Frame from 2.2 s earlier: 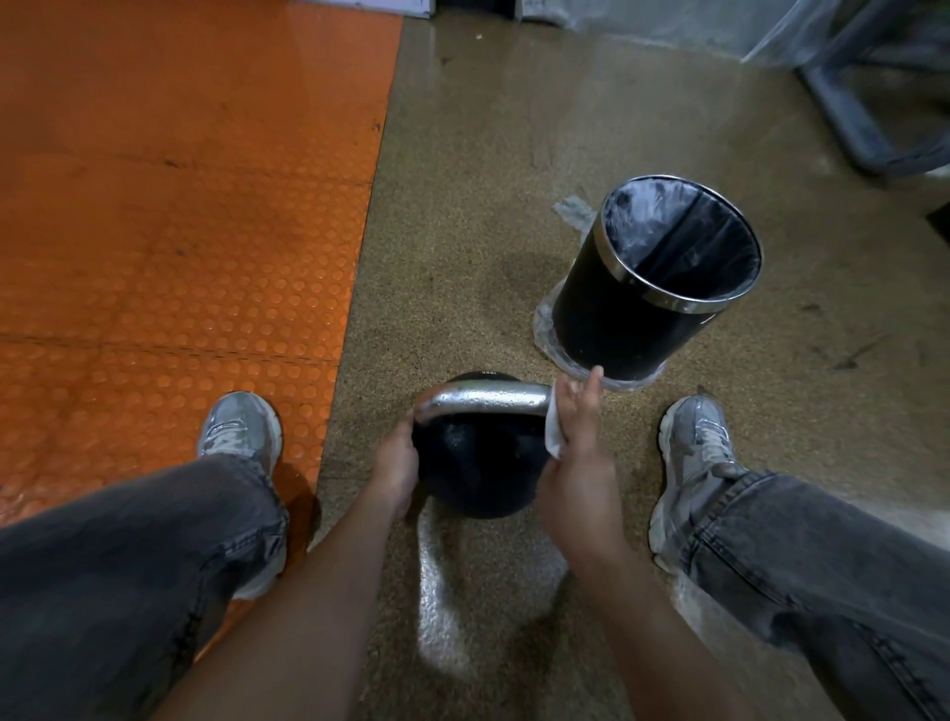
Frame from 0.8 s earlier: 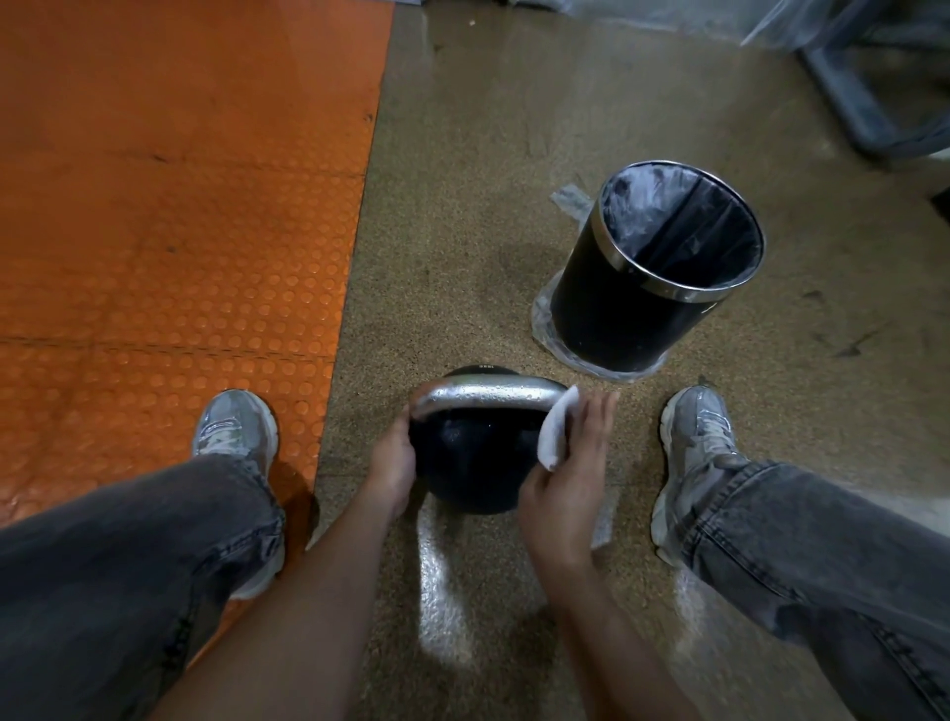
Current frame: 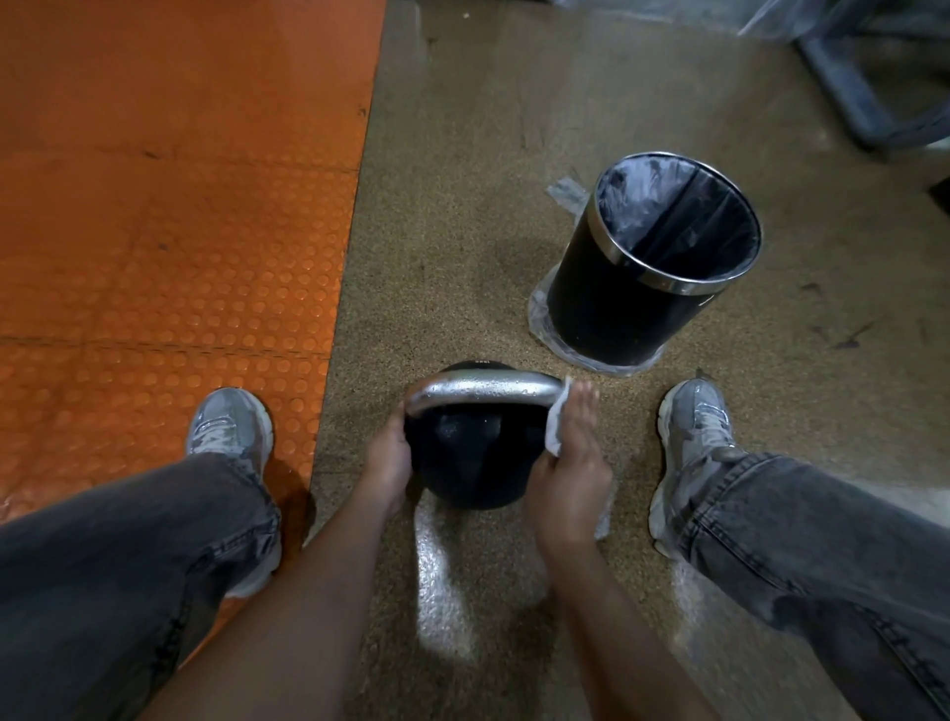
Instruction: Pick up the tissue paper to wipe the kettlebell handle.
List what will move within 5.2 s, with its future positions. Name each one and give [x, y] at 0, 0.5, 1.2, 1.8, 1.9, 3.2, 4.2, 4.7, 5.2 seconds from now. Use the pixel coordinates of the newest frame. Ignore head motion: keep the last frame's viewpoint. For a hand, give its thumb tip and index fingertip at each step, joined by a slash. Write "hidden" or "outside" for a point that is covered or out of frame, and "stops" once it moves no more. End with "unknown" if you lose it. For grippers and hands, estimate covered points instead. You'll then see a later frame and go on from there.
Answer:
white tissue paper: [555, 419] [541, 422] [567, 414] [557, 429] [564, 426] [535, 427] [536, 427] [538, 416] [588, 428]
right hand: [560, 462]/[581, 383] [549, 471]/[574, 389] [569, 403]/[577, 396] [548, 421]/[559, 415] [552, 414]/[564, 409] [532, 426]/[523, 412] [528, 417]/[532, 412] [530, 409]/[519, 422] [587, 438]/[590, 421]

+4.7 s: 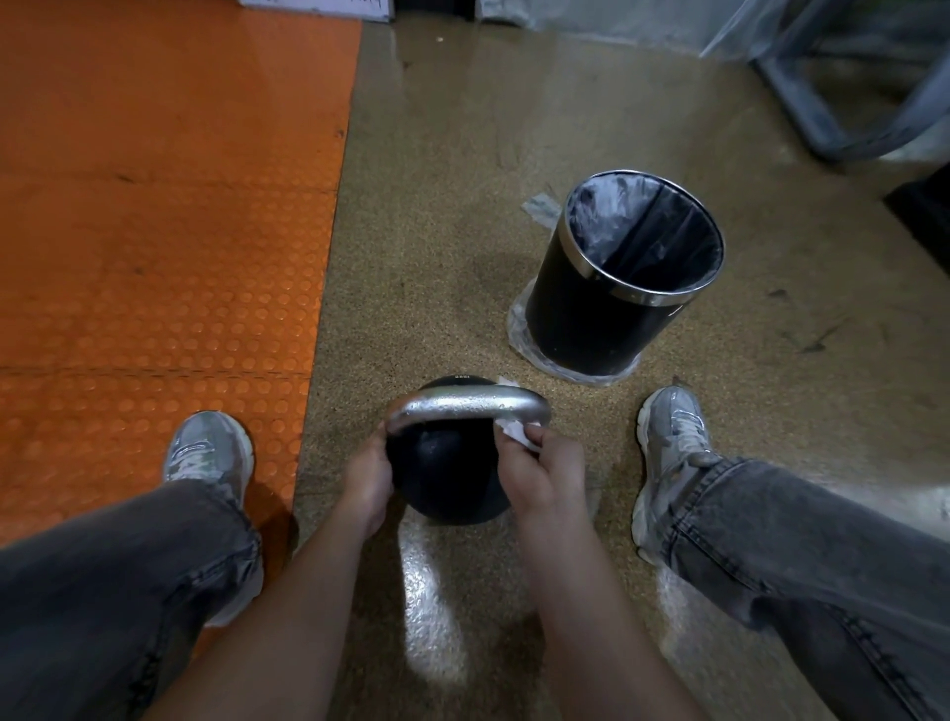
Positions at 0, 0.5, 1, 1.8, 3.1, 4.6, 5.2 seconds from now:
white tissue paper: [515, 431] [565, 441] [529, 382] [526, 391] [531, 396] [522, 424] [537, 420]
right hand: [507, 425]/[497, 437] [564, 451]/[567, 433] [555, 379]/[510, 376] [539, 392]/[490, 388] [561, 396]/[511, 381] [537, 461]/[528, 377] [518, 498]/[518, 409]

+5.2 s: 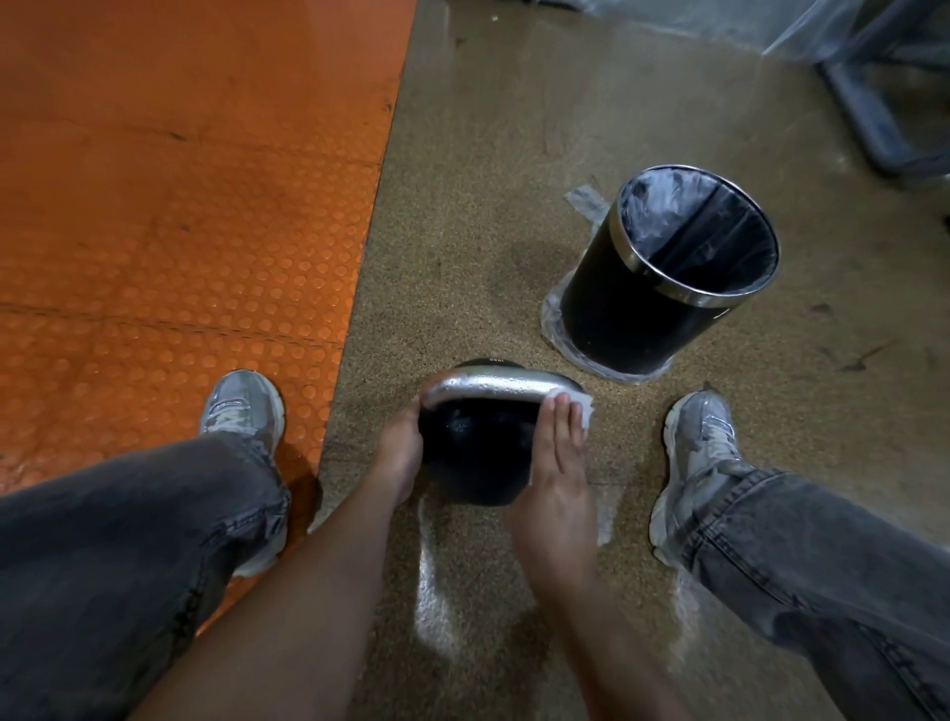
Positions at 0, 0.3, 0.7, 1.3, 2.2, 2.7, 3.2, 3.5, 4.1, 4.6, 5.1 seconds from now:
white tissue paper: [576, 407] [578, 404] [586, 386] [580, 399] [554, 408] [569, 415] [539, 414] [540, 405] [541, 405] [537, 420] [541, 407]
right hand: [548, 482]/[558, 395] [552, 483]/[562, 393] [565, 457]/[570, 372] [553, 481]/[567, 393] [569, 408]/[563, 403] [555, 407]/[568, 399] [536, 415]/[532, 405] [543, 414]/[539, 399] [543, 418]/[539, 395] [538, 429]/[537, 409] [545, 419]/[543, 399]

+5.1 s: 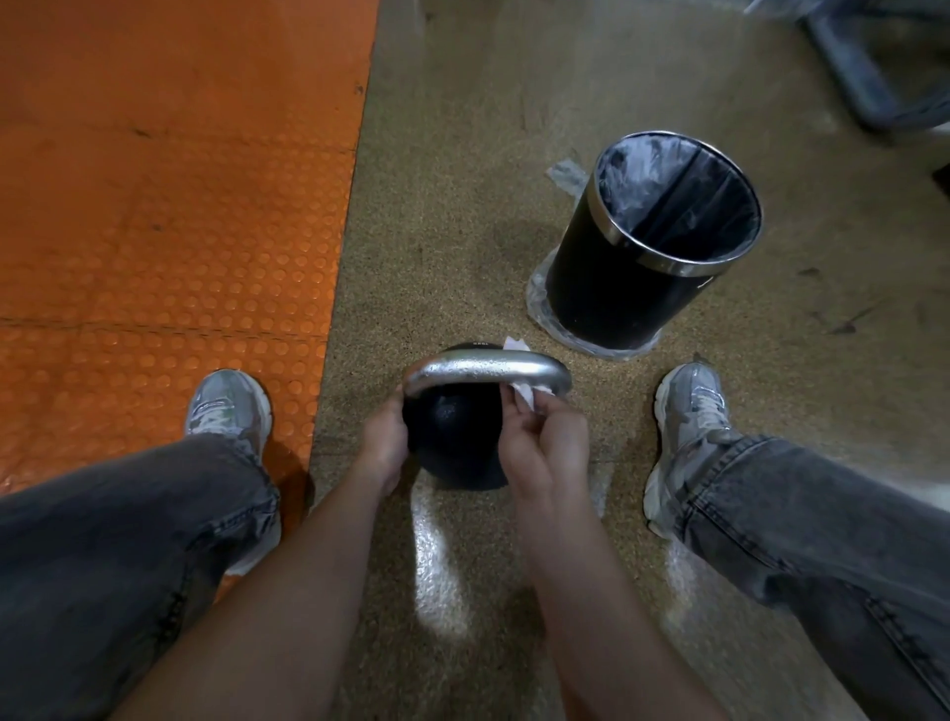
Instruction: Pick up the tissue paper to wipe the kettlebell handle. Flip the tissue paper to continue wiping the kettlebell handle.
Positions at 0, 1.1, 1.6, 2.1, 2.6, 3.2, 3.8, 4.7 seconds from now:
white tissue paper: [524, 389] [524, 401] [529, 395] [604, 347] hidden hidden hidden hidden
left hand: [405, 388]/[427, 400] [400, 391]/[425, 402] [398, 396]/[424, 408] [412, 239]/[413, 227] unknown
right hand: [528, 401]/[526, 381] [523, 412]/[521, 390] [525, 401]/[524, 384] [618, 327]/[611, 316] unknown

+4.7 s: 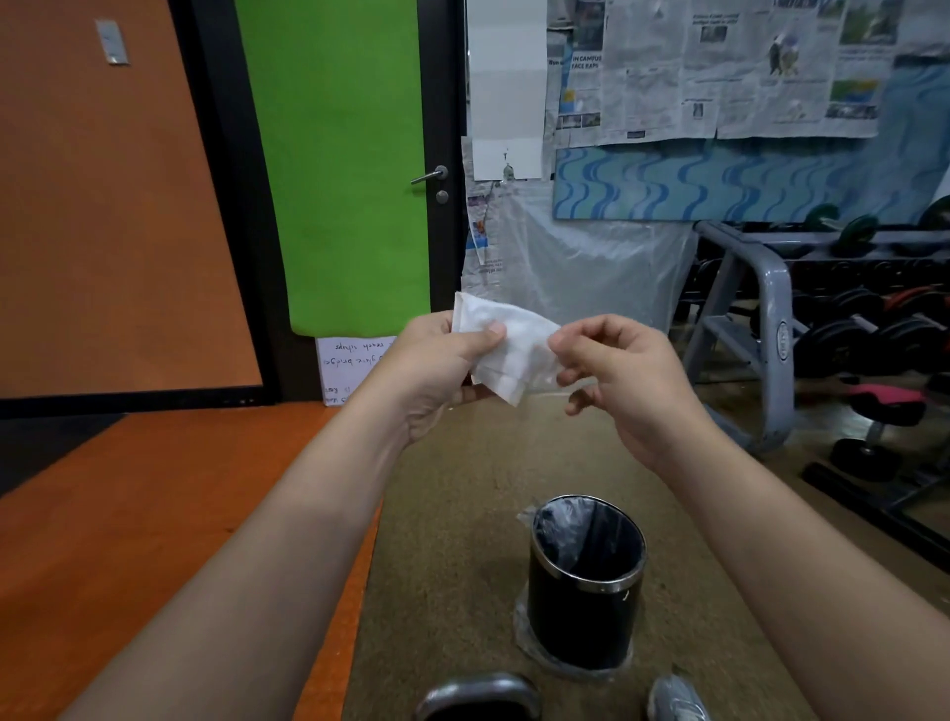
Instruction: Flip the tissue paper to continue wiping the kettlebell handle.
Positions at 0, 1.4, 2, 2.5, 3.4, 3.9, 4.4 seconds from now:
white tissue paper: [506, 345] outside [403, 718] outside outside outside outside
left hand: [508, 332]/[513, 333] [405, 720]/outside outside outside outside outside outside
right hand: [544, 342]/[546, 335] [555, 670]/[534, 698] [558, 679]/[527, 705] [554, 684]/[519, 707] [554, 686]/[521, 710] [550, 681]/[517, 705] [548, 687]/[516, 700]

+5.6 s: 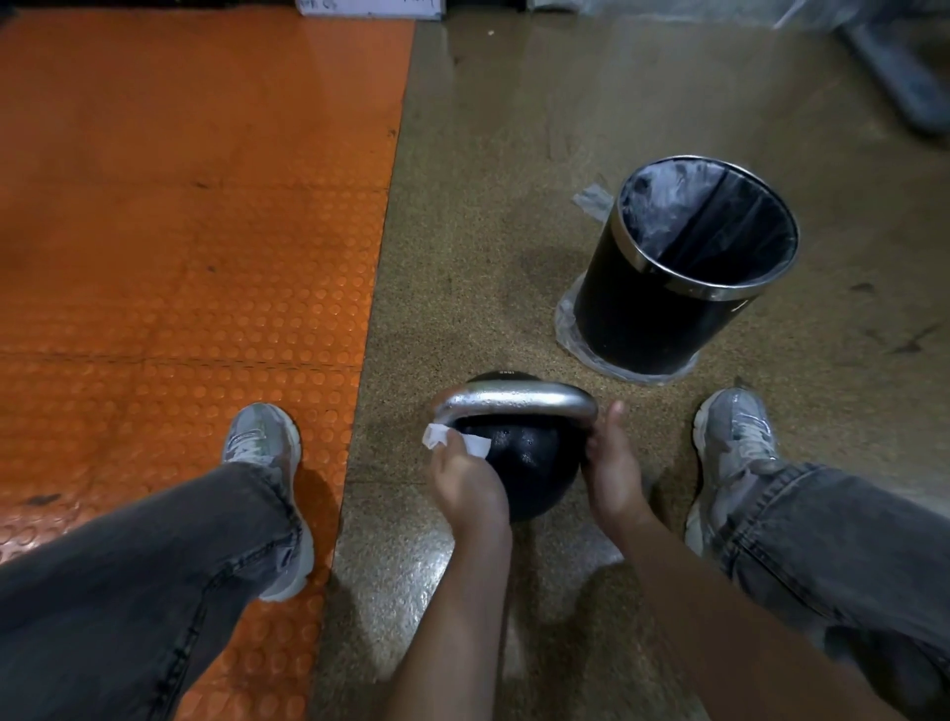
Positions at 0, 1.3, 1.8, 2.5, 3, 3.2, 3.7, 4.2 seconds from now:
white tissue paper: [456, 440] [452, 436] [458, 434] [459, 437] [457, 431] [450, 428] [400, 389] [372, 346]
left hand: [449, 431]/[464, 426] [429, 451]/[454, 434] [455, 442]/[462, 424] [464, 444]/[471, 430] [458, 442]/[466, 428] [447, 442]/[441, 432] [404, 391]/[405, 380] [365, 330]/[373, 331]
right hand: [613, 402]/[558, 405] [615, 402]/[566, 404] [621, 404]/[576, 403] [624, 406]/[589, 403] [625, 402]/[592, 403] [625, 405]/[590, 403] [614, 405]/[570, 407] [609, 405]/[576, 410]

